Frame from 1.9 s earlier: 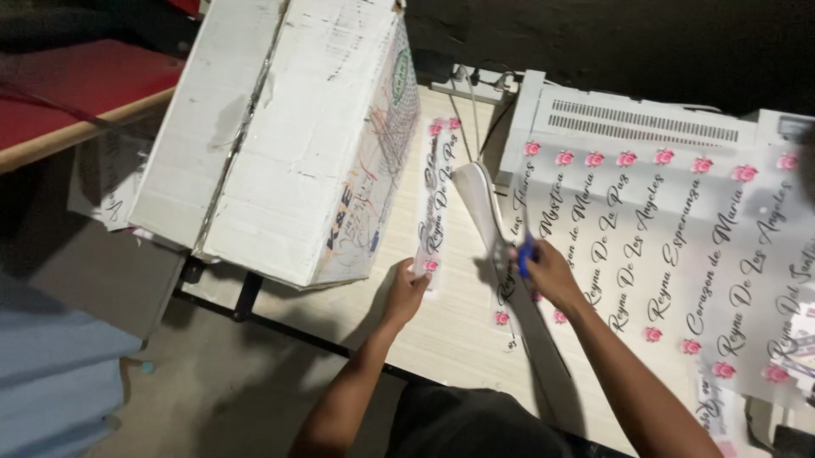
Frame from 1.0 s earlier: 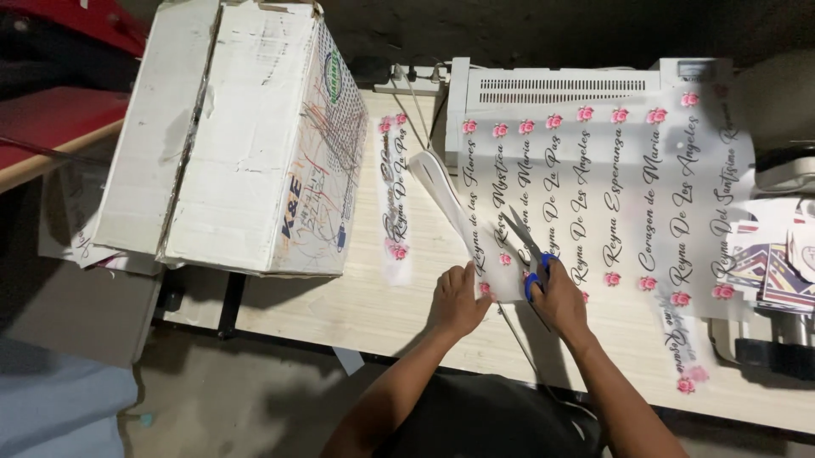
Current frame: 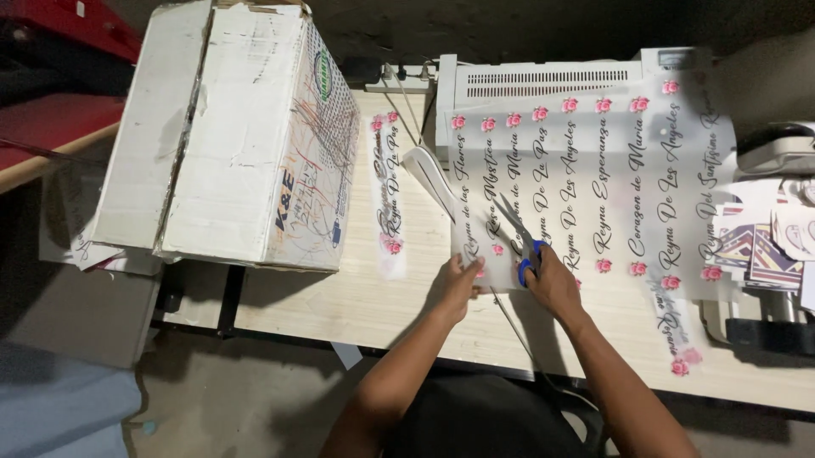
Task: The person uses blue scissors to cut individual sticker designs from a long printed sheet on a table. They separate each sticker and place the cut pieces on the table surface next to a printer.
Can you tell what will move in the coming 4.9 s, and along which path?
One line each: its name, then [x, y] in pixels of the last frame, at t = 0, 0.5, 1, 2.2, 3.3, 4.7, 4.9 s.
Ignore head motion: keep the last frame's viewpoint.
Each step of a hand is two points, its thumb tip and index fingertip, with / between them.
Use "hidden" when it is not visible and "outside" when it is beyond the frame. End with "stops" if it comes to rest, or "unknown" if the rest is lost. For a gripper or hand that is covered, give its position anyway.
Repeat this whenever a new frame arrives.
blue-handled scissors: [525, 242] [516, 350] [510, 340] [486, 298] [482, 247] [476, 176] [474, 156]
large translucent sheet printed with names and roses: [592, 188] [589, 189] [587, 185] [587, 184] [578, 183] stops
left hand: [480, 259]/[474, 255] [472, 282]/[469, 275] [470, 275]/[470, 268] [472, 278]/[471, 266] [474, 284]/[474, 271] [465, 310]/[459, 284] [464, 313]/[461, 284]
right hand: [525, 270]/[542, 252] [515, 358]/[511, 377] [509, 343]/[504, 362] [484, 302]/[479, 318] [476, 252]/[480, 271] [473, 182]/[472, 194] [464, 167]/[467, 177]

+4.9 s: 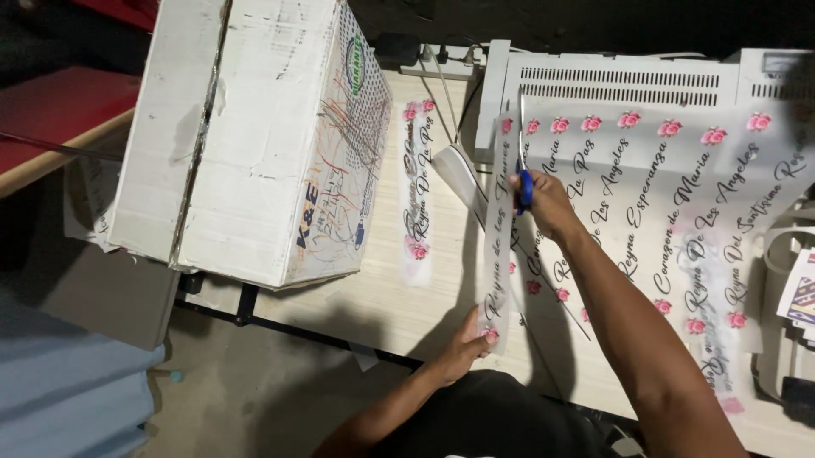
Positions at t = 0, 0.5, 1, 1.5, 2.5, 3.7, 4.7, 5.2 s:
blue-handled scissors: [523, 165] [451, 107] [551, 247] [576, 274] [547, 371] [542, 320] [537, 261] [535, 245]
large translucent sheet printed with names and roses: [643, 219] [636, 224] [636, 224] [654, 226] [652, 235] [647, 234] [638, 241] [636, 228]
Reyna de las Flores sticker strip: [498, 229] [433, 191] [414, 194] stops
left hand: [494, 338]/[492, 303] [432, 292]/[417, 262] [417, 273]/[396, 252] [518, 315]/[501, 278] [523, 300]/[521, 290] [525, 308]/[525, 292] [515, 340]/[517, 314] [509, 330]/[509, 302]
right hand: [511, 178]/[512, 188] [436, 131]/[441, 128] [547, 274]/[553, 253] [574, 305]/[593, 290] [542, 380]/[532, 391] [534, 326]/[528, 337] [530, 262]/[532, 281] [532, 249]/[522, 258]

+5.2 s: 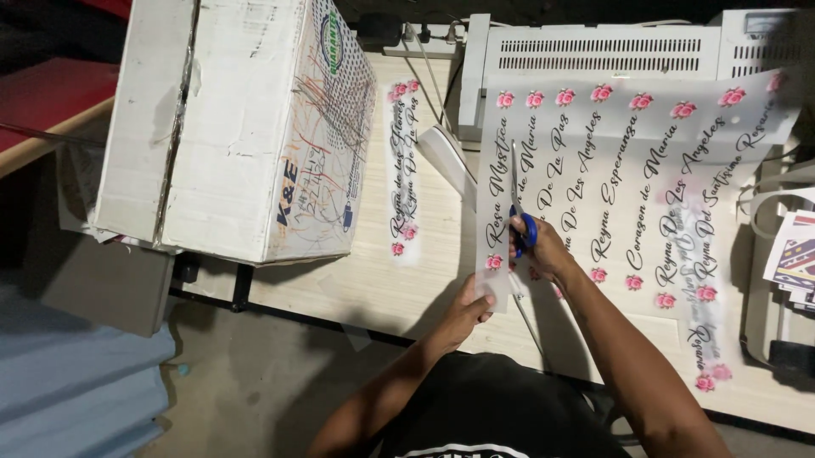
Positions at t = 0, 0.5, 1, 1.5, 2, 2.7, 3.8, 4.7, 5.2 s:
blue-handled scissors: [518, 214] [526, 178] [518, 134] [430, 100] [570, 218] [586, 260] [539, 330] [538, 306] [540, 273]
large translucent sheet printed with names and roses: [618, 191] [625, 199] [637, 202] [637, 202] [637, 202] [642, 204] stops
Rosa Mystica sticker strip: hidden [503, 196] [487, 208] [406, 148] [402, 167] [410, 165] stops
left hand: [494, 298]/[494, 272] [498, 305]/[498, 280] [476, 309]/[472, 278] [404, 250]/[389, 228] [403, 251]/[383, 231] [530, 278]/[515, 269] [526, 278]/[524, 272] [524, 285]/[524, 268] [520, 294]/[526, 276]
right hand: [515, 217]/[507, 227] [518, 182]/[516, 195] [500, 157]/[508, 158] [417, 119]/[424, 120] [554, 234]/[556, 231] [579, 287]/[602, 267] [540, 335]/[526, 347] [533, 313]/[526, 322] [535, 277]/[529, 290]

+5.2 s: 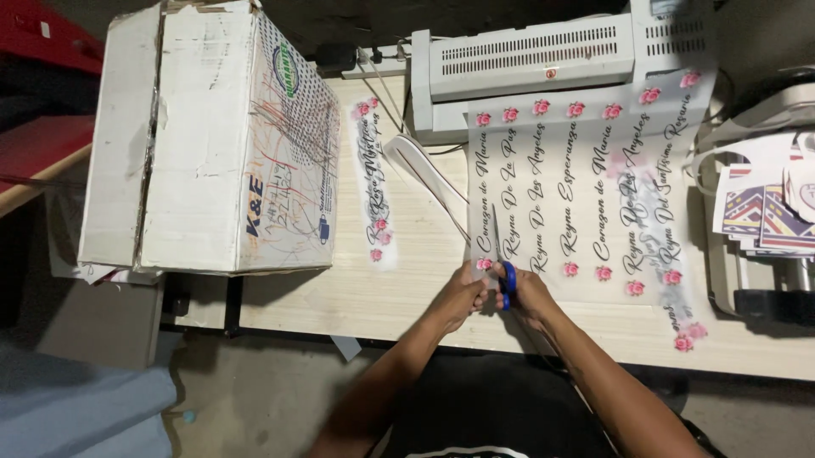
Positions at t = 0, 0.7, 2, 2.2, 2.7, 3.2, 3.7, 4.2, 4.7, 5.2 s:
blue-handled scissors: [503, 261] [507, 219] [513, 170] [510, 169] [514, 177] [523, 212] [527, 168] [568, 164] [538, 187] [508, 223]
large translucent sheet printed with names and roses: [582, 187] [586, 196] [592, 200] [592, 198] [597, 200] [598, 214] [602, 202] stops
Corazon de Maria sticker strip: hidden [488, 203] [492, 215] [490, 214] [493, 226] [499, 246] [501, 220] [481, 237] [303, 116] [390, 219]
left hand: [486, 282]/[490, 265] [491, 302]/[495, 285] [490, 315]/[492, 291] [486, 316]/[489, 292] [484, 328]/[488, 298] [478, 344]/[490, 316] [475, 323]/[483, 294] [439, 287]/[446, 257] [316, 150]/[284, 108] [380, 277]/[378, 241]
right hand: [498, 265]/[496, 279] [500, 221]/[501, 240] [505, 171]/[504, 188] [500, 177]/[502, 190] [515, 182]/[507, 194] [520, 220]/[511, 227] [521, 178]/[517, 187] [557, 173]/[552, 179] [526, 195]/[521, 201] [501, 232]/[498, 240]

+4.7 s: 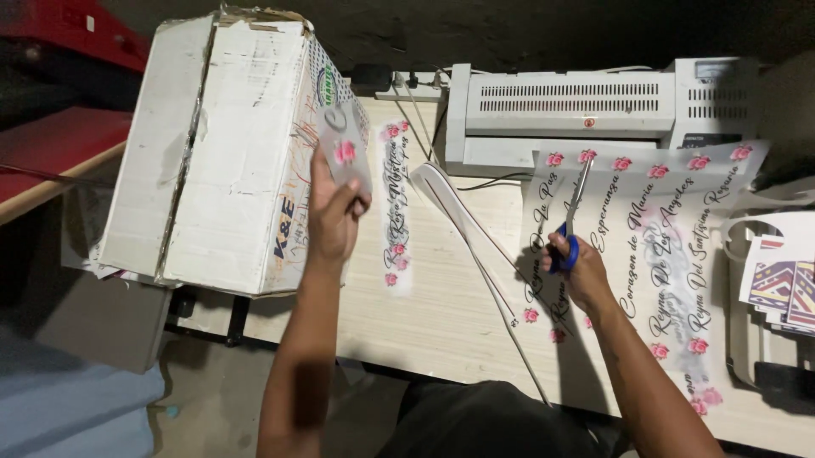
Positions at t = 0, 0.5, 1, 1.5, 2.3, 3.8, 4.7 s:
blue-handled scissors: [569, 229] [533, 260] [517, 267] [515, 282] [592, 306] stops
Corazon de Maria sticker strip: [344, 140] [414, 243] [364, 131] [386, 168] [398, 187] stops
left hand: [359, 181]/[328, 132] [399, 304]/[399, 265] [342, 95]/[334, 64] [387, 228]/[377, 198] [519, 310]/[513, 288] [544, 315]/[538, 286] [555, 297]/[545, 290]
right hand: [556, 236]/[550, 241] [526, 269]/[520, 276] [507, 273]/[503, 279] [509, 286]/[505, 296] [576, 322]/[600, 308] [579, 331]/[607, 309] [584, 332]/[605, 309]

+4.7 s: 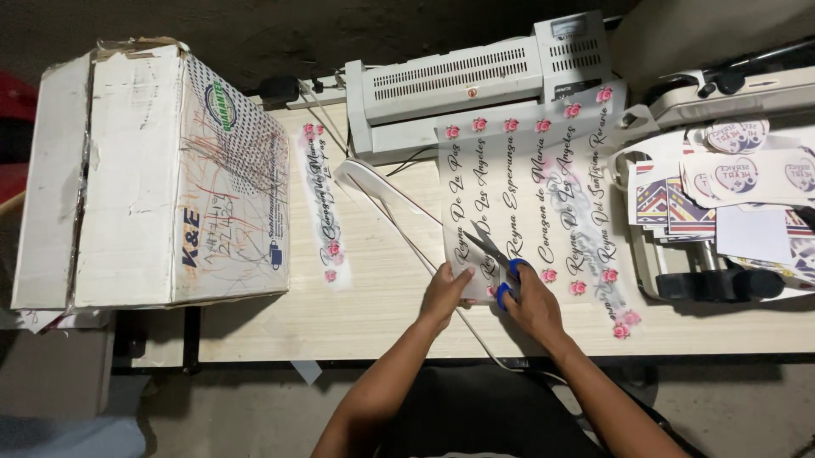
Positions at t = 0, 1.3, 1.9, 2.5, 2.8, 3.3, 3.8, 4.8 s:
blue-handled scissors: [502, 263] [467, 341] [441, 318] [439, 304] [436, 299] [431, 269] [419, 244] [408, 213]
large translucent sheet printed with names and roses: [532, 201] [456, 175] [457, 178] [459, 184] [457, 185] [459, 184] [456, 187] [448, 182]
left hand: [471, 265]/[466, 262] [418, 265]/[413, 255] [416, 275]/[412, 260] [418, 281]/[415, 265] [413, 279]/[411, 264] [416, 289]/[414, 271] [414, 301]/[412, 279] [405, 305]/[404, 282]
right hand: [503, 292]/[517, 266] [467, 346]/[471, 362] [434, 322]/[435, 336] [432, 308]/[435, 321] [428, 305]/[436, 317] [424, 274]/[424, 286] [412, 248]/[419, 262] [402, 218]/[407, 232]

